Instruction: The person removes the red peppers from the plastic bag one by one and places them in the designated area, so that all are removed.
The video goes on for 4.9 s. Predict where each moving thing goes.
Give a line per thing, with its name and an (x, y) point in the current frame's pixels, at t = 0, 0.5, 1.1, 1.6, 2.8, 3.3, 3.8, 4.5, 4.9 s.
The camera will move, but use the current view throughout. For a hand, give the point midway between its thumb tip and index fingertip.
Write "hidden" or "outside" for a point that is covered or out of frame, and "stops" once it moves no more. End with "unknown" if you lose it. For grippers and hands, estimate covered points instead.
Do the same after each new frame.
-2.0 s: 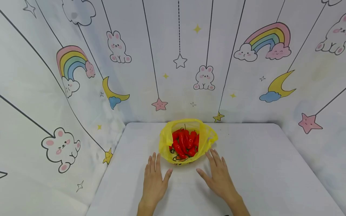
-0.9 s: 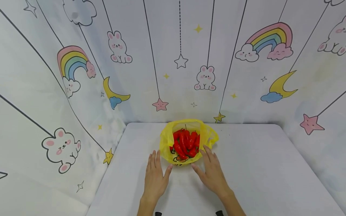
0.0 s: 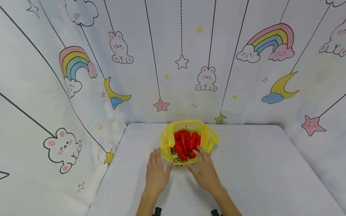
left hand: (166, 155) (167, 153) (167, 149) stops
right hand: (191, 159) (189, 158) (185, 157) (183, 156) (182, 155) (182, 157) (182, 158) (185, 159) (185, 155)

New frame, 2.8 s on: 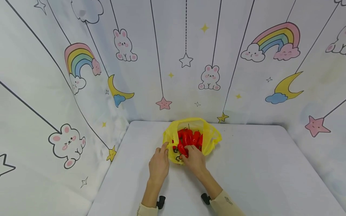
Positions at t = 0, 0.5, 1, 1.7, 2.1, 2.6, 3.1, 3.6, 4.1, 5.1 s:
red pepper: (183, 150) (183, 151) (183, 151) (182, 148) (183, 147) (184, 146) (185, 146) (187, 145) (189, 144) (196, 141)
right hand: (184, 153) (184, 155) (184, 157) (187, 157) (187, 154) (189, 153) (191, 153) (193, 152) (195, 150) (203, 149)

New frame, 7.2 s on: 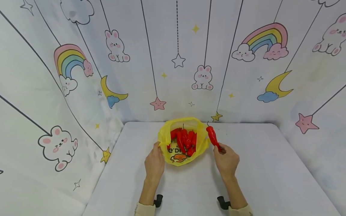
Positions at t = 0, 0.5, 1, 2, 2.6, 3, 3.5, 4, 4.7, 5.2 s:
red pepper: (212, 137) (219, 137) (226, 137) (237, 137) (242, 140) (244, 141) (242, 142) (240, 141) (237, 142) (237, 142)
right hand: (219, 145) (226, 145) (233, 146) (245, 144) (249, 146) (251, 148) (249, 149) (248, 148) (250, 147) (251, 142)

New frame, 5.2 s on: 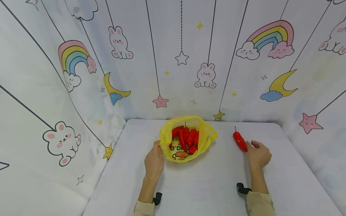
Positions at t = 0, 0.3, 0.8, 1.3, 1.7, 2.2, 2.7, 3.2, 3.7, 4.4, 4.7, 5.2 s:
right hand: (253, 141) (248, 136) (240, 132) (228, 131) (221, 130) (214, 132) (204, 136) (198, 139) (191, 141) (186, 143) (184, 144) (183, 145)

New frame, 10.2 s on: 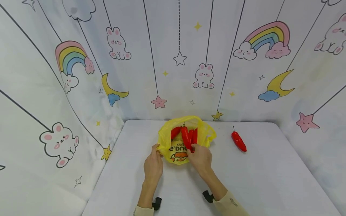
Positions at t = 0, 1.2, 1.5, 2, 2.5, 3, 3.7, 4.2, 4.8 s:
red pepper: (186, 137) (198, 136) (201, 136) (207, 135) (213, 135) (218, 136) (222, 137) (225, 139) (229, 141)
right hand: (191, 149) (202, 147) (205, 147) (211, 145) (217, 145) (221, 145) (226, 147) (229, 148) (232, 150)

